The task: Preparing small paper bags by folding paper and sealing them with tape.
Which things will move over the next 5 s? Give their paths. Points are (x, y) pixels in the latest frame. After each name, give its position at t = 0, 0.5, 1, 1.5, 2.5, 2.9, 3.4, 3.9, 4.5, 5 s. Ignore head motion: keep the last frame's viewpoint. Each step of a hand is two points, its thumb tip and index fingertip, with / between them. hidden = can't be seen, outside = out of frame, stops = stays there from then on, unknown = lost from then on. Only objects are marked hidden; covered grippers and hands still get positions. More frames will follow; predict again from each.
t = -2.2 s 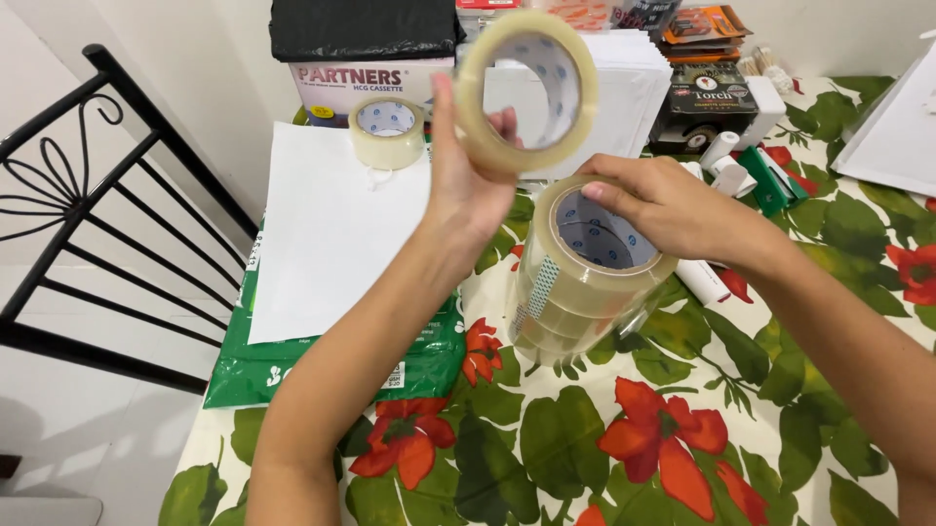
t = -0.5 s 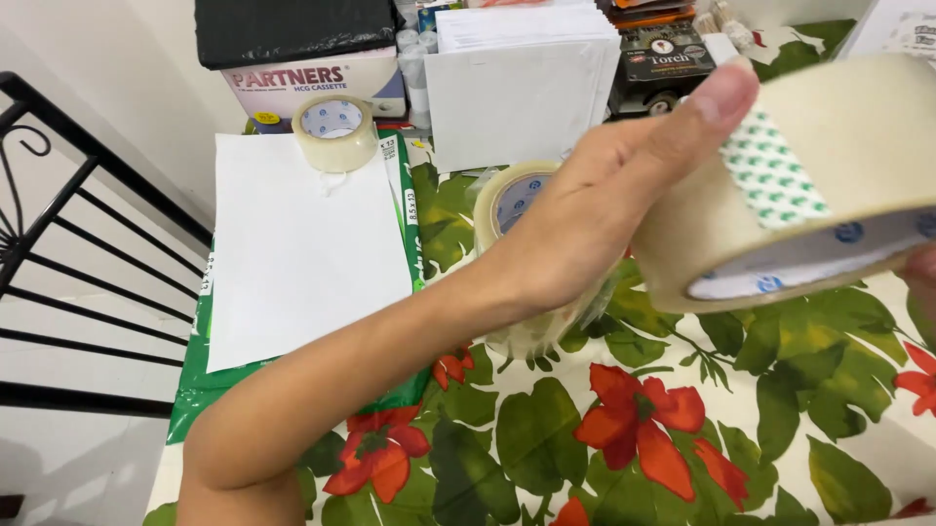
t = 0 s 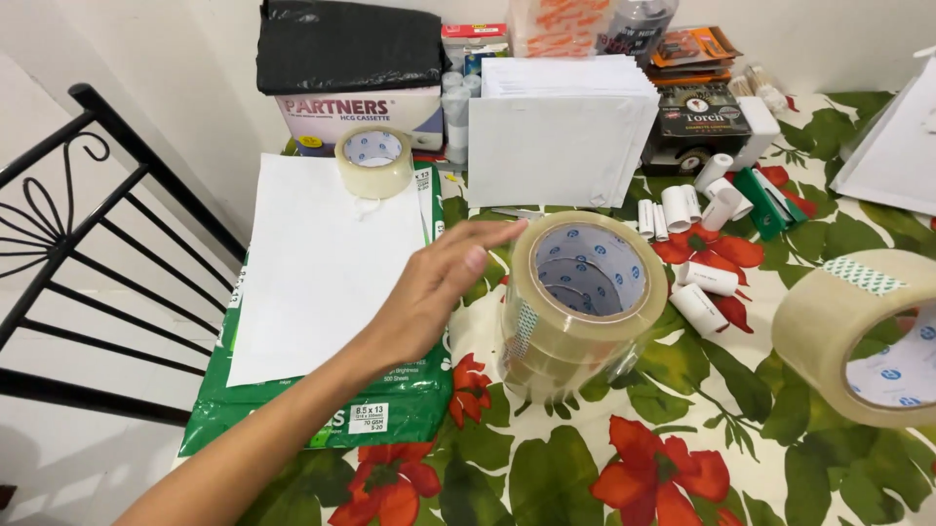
clear packing tape roll: (830, 410) (822, 430) (799, 435) stops
wrapped stack of tape rolls: (578, 304) (578, 304) (578, 304) (578, 304) (589, 264) (573, 263) stops
left hand: (474, 245)/(523, 226) (463, 239)/(486, 216) (672, 410)/(682, 316) (642, 399)/(657, 381) (586, 329)/(619, 283) (533, 336)/(526, 307) (574, 349)/(567, 371) (579, 352)/(588, 378) (536, 346)/(533, 376) (534, 344)/(533, 374)

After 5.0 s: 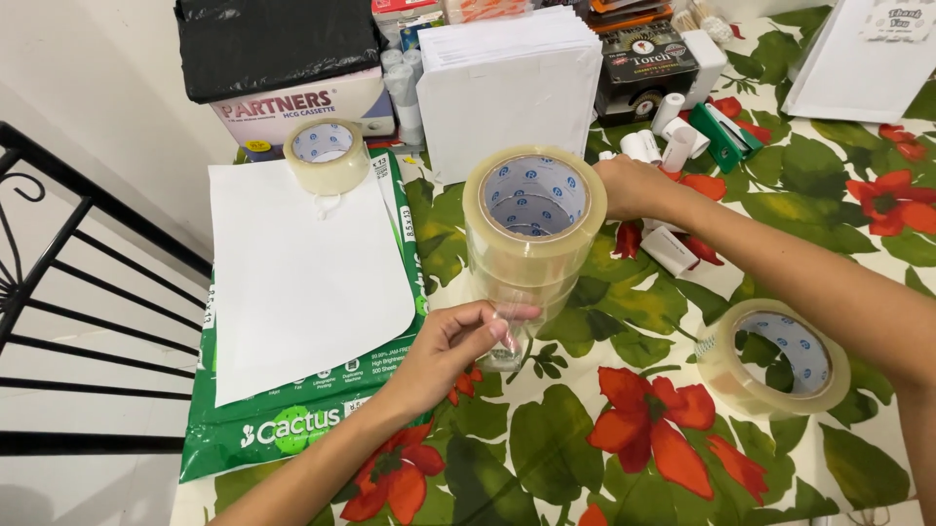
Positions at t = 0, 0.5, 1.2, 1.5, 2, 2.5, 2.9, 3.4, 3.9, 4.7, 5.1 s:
black-handled scissors: hidden (668, 183) (646, 354) (620, 344) (621, 344) (638, 301) (706, 284) (670, 221) (596, 266) (607, 270) (607, 270)
scrap of clear plastic film: hidden hidden (497, 347) (498, 347) (504, 349) (523, 370) (519, 323) (464, 286) (535, 339) (604, 360) (644, 416)
left hand: (506, 321)/(511, 351) (504, 326)/(524, 343) (493, 322)/(514, 352) (495, 321)/(512, 351) (503, 323)/(518, 354) (525, 353)/(531, 378) (521, 304)/(535, 328) (465, 268)/(481, 296) (538, 321)/(550, 349) (613, 369)/(600, 336) (639, 429)/(616, 343)
right hand: (578, 224)/(590, 206) (698, 205)/(682, 177) (685, 391)/(660, 368) (663, 381)/(640, 363) (659, 383)/(638, 360) (679, 350)/(651, 314) (749, 351)/(706, 294) (683, 270)/(680, 231) (612, 300)/(609, 290) (603, 386)/(607, 351) (661, 412)/(649, 412)

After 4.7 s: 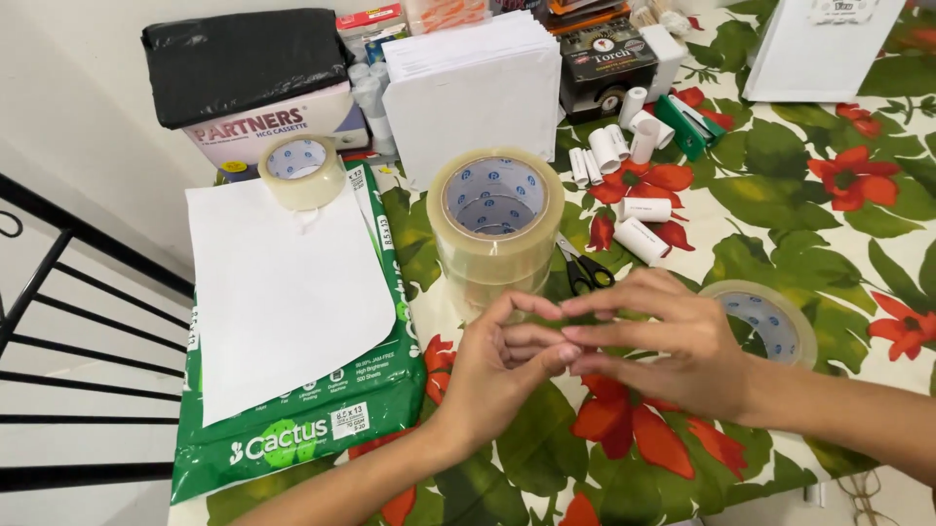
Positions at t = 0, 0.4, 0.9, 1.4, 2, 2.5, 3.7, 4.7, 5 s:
scrap of clear plastic film: (567, 345) (608, 395) (627, 362) (655, 366) (689, 368) (696, 299) (655, 293) (746, 148) (732, 76)
left hand: (577, 353)/(564, 323) (603, 408)/(581, 329) (620, 371)/(599, 322) (652, 375)/(642, 353) (679, 367)/(689, 358) (692, 301)/(711, 293) (693, 337)/(686, 323) (680, 305)/(702, 295) (694, 353)/(701, 318)
right hand: (569, 370)/(568, 336) (624, 390)/(611, 391) (642, 363)/(628, 357) (686, 390)/(664, 367) (690, 386)/(710, 365) (744, 287)/(708, 288) (681, 294)/(657, 282) (749, 155)/(759, 147) (727, 79)/(742, 63)

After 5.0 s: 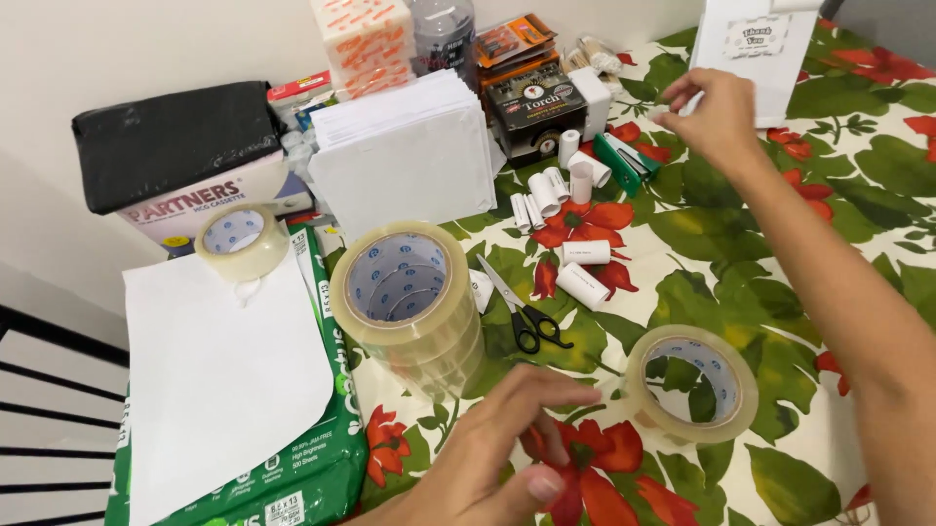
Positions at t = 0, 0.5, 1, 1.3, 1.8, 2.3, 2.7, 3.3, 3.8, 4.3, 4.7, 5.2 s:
wrapped stack of tape rolls: (409, 307) (409, 307) (409, 307) (409, 307) (409, 307) (416, 324) (398, 298) (385, 297) (391, 279) (391, 284) stops
left hand: (546, 464)/(595, 395) (455, 436)/(534, 414) (480, 388)/(528, 390) (501, 366)/(469, 304) (426, 339)/(438, 302) (374, 318)/(392, 330) (330, 200)/(349, 259) (301, 189)/(355, 183) (349, 343)/(355, 310) (377, 318)/(375, 324) (376, 331)/(367, 338) (382, 330)/(386, 302)
right hand: (651, 116)/(663, 100) (645, 120)/(656, 85) (658, 132)/(647, 115) (642, 130)/(640, 118) (576, 192)/(564, 189) (495, 327)/(473, 253) (455, 326)/(452, 298) (437, 307)/(403, 274) (436, 298)/(394, 259) (431, 297)/(392, 258) (433, 297)/(394, 257) (426, 314)/(426, 295)

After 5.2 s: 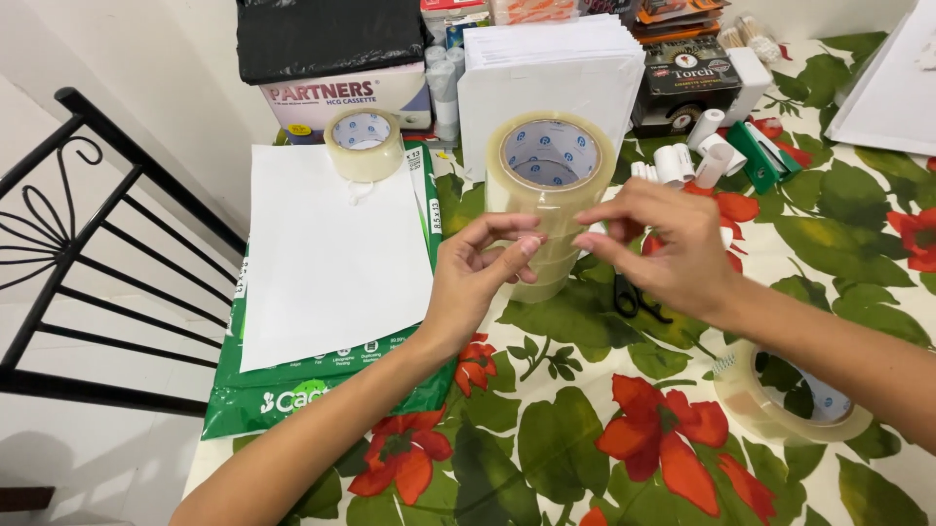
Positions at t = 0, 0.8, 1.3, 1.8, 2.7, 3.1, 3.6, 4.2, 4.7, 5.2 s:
black-handled scissors: (632, 295) hidden hidden hidden hidden hidden hidden hidden (622, 271) (642, 282)
left hand: (537, 243)/(537, 220) (541, 255)/(550, 235) (542, 266)/(545, 260) (537, 268)/(545, 264) (543, 274)/(551, 272) (539, 291)/(546, 290) (543, 297)/(548, 287) (549, 296)/(573, 264) (548, 301)/(569, 265) (550, 309)/(572, 268)
right hand: (577, 240)/(583, 221) (566, 248)/(565, 253) (561, 256)/(564, 273) (558, 266)/(560, 280) (556, 276)/(561, 286) (552, 299)/(561, 305) (556, 305)/(561, 303) (566, 323)/(584, 303) (638, 306)/(642, 279) (666, 316)/(669, 292)

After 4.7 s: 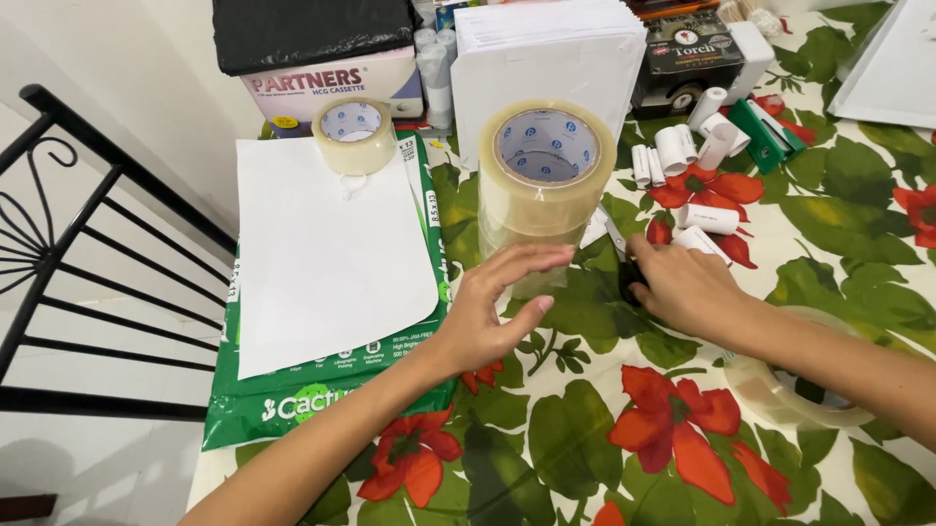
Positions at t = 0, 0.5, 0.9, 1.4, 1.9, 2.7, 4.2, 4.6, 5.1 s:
black-handled scissors: (623, 259) (643, 268) (660, 257) (738, 215) (684, 251) (644, 233) (815, 232) (893, 150) (893, 150)
scrap of clear plastic film: hidden hidden hidden hidden (560, 278) (579, 347) (687, 274) (762, 303) (749, 299)
left hand: (550, 296)/(571, 258) (552, 304)/(574, 260) (550, 308)/(572, 266) (543, 300)/(569, 258) (553, 305)/(573, 259) (583, 356)/(610, 332) (692, 307)/(716, 274) (757, 331)/(785, 312) (723, 318)/(782, 281)
right hand: (639, 293)/(643, 265) (667, 302)/(669, 277) (690, 291)/(695, 275) (781, 252)/(737, 222) (736, 274)/(679, 275) (686, 261)/(653, 245) (810, 238)/(797, 214) (773, 311)/(735, 248) (757, 286)/(740, 277)

